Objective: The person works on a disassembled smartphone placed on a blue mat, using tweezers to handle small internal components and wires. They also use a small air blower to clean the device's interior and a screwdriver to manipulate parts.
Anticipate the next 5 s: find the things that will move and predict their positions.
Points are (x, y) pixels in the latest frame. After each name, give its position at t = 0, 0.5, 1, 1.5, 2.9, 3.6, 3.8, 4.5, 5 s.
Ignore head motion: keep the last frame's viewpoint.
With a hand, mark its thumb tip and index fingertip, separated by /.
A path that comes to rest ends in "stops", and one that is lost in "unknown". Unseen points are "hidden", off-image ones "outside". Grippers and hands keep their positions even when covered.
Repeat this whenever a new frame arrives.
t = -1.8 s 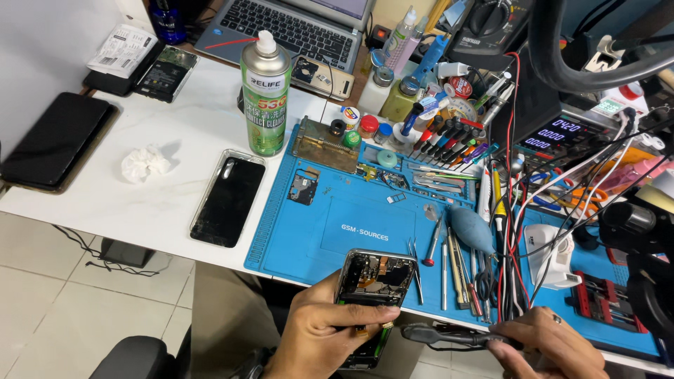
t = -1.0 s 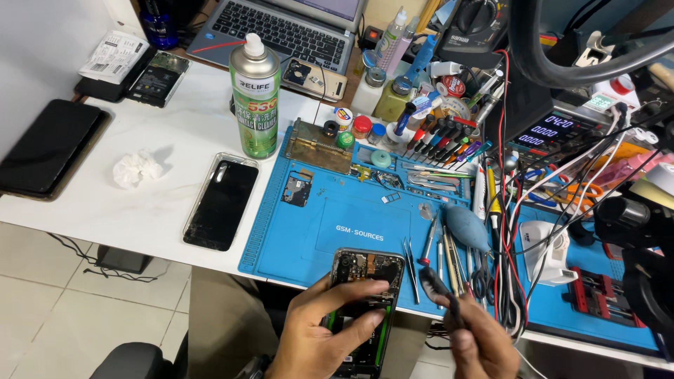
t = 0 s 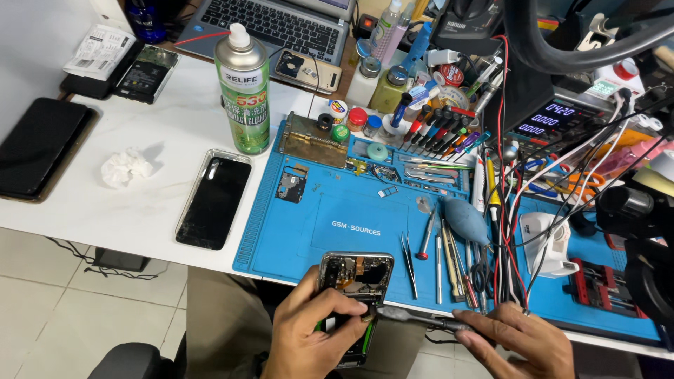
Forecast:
opened smartphone with exposed internals: (350, 310) (358, 316) (362, 316) (360, 312) (349, 304) (357, 300) (359, 305) (363, 306) (365, 307)
black cleaning brush: (435, 321) (423, 312) (426, 309) (412, 306) (508, 241) hidden hidden hidden hidden
left hand: (367, 313)/(362, 313) (377, 313)/(351, 327) (373, 310)/(337, 237) (373, 307)/(347, 250) (364, 300)/(339, 231) (369, 299)/(346, 233) (371, 305)/(349, 235) (371, 312)/(351, 243) (371, 314)/(352, 247)
right hand: (458, 336)/(457, 309) (444, 327)/(454, 301) (452, 326)/(459, 300) (439, 320)/(445, 303) (500, 260)/(520, 239) (416, 298)/(440, 248) (376, 302)/(403, 249) (382, 297)/(407, 256) (383, 297)/(405, 259)

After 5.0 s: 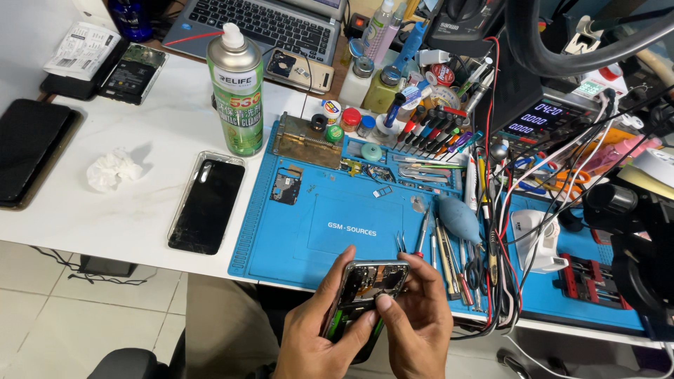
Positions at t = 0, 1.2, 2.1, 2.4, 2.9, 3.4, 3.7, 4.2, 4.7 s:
left hand: (371, 314)/(349, 248) (355, 304)/(333, 240) (366, 308)/(350, 244) (367, 313)/(350, 249) (365, 315)/(351, 252) (353, 289)/(339, 241) (350, 290)/(338, 244) (354, 300)/(344, 255) (362, 311)/(354, 271)
right hand: (381, 296)/(402, 257) (378, 287)/(402, 248) (364, 291)/(389, 249) (363, 292)/(386, 258) (363, 290)/(384, 261) (381, 302)/(393, 258) (392, 294)/(395, 261) (394, 296)/(396, 264) (399, 300)/(403, 272)

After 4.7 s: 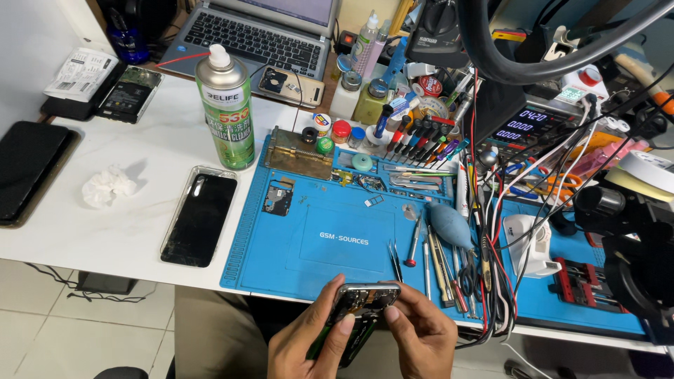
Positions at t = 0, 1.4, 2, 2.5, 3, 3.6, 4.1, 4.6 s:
opened smartphone with exposed internals: (356, 320) (376, 338) (385, 341) (413, 350) (416, 350) (408, 341) stops
left hand: (348, 318)/(340, 279) (363, 335)/(357, 297) (369, 341)/(365, 303) (391, 355)/(392, 325) (393, 361)/(389, 328) (388, 348)/(386, 318) (384, 343)/(380, 311) (384, 349)/(383, 316)
right hand: (389, 308)/(394, 280) (411, 326)/(413, 296) (418, 331)/(417, 303) (442, 346)/(434, 322) (441, 343)/(430, 323) (432, 339)/(424, 317) (431, 338)/(421, 311) (429, 339)/(418, 315)

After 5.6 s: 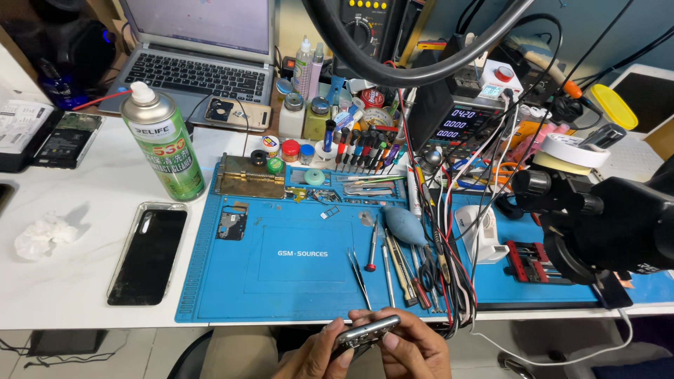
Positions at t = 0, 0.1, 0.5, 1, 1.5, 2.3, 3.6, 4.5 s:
opened smartphone with exposed internals: (361, 340) (361, 339) (363, 339) (360, 337) (360, 338) (351, 335) (341, 346) (346, 344)
left hand: (345, 352)/(339, 319) (345, 354)/(339, 318) (345, 351)/(339, 319) (343, 348)/(336, 315) (343, 350)/(336, 316) (333, 347)/(326, 318) (329, 346)/(323, 312) (334, 344)/(331, 303)
right hand: (386, 336)/(377, 313) (386, 335)/(377, 314) (387, 336)/(381, 310) (386, 335)/(378, 308) (385, 334)/(379, 310) (375, 330)/(369, 307) (371, 333)/(370, 308) (374, 336)/(372, 315)

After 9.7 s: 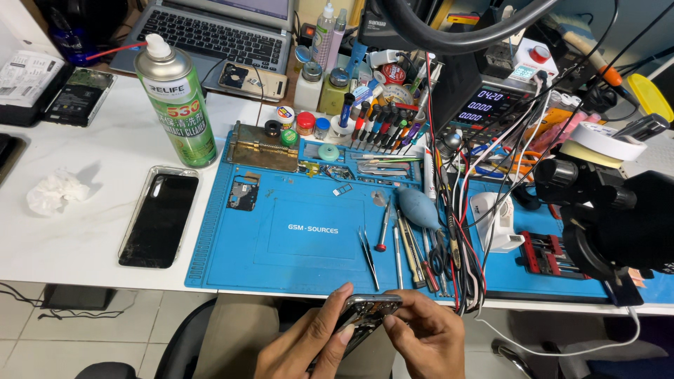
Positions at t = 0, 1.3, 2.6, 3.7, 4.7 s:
opened smartphone with exposed internals: (357, 324) (347, 322) (341, 320) (344, 318) (305, 309)
left hand: (343, 326)/(345, 287) (339, 316)/(336, 277) (334, 306)/(326, 262) (343, 327)/(330, 272) (298, 326)/(284, 268)
right hand: (384, 314)/(382, 296) (381, 306)/(375, 288) (358, 308)/(364, 277) (339, 304)/(351, 276) (294, 295)/(299, 273)

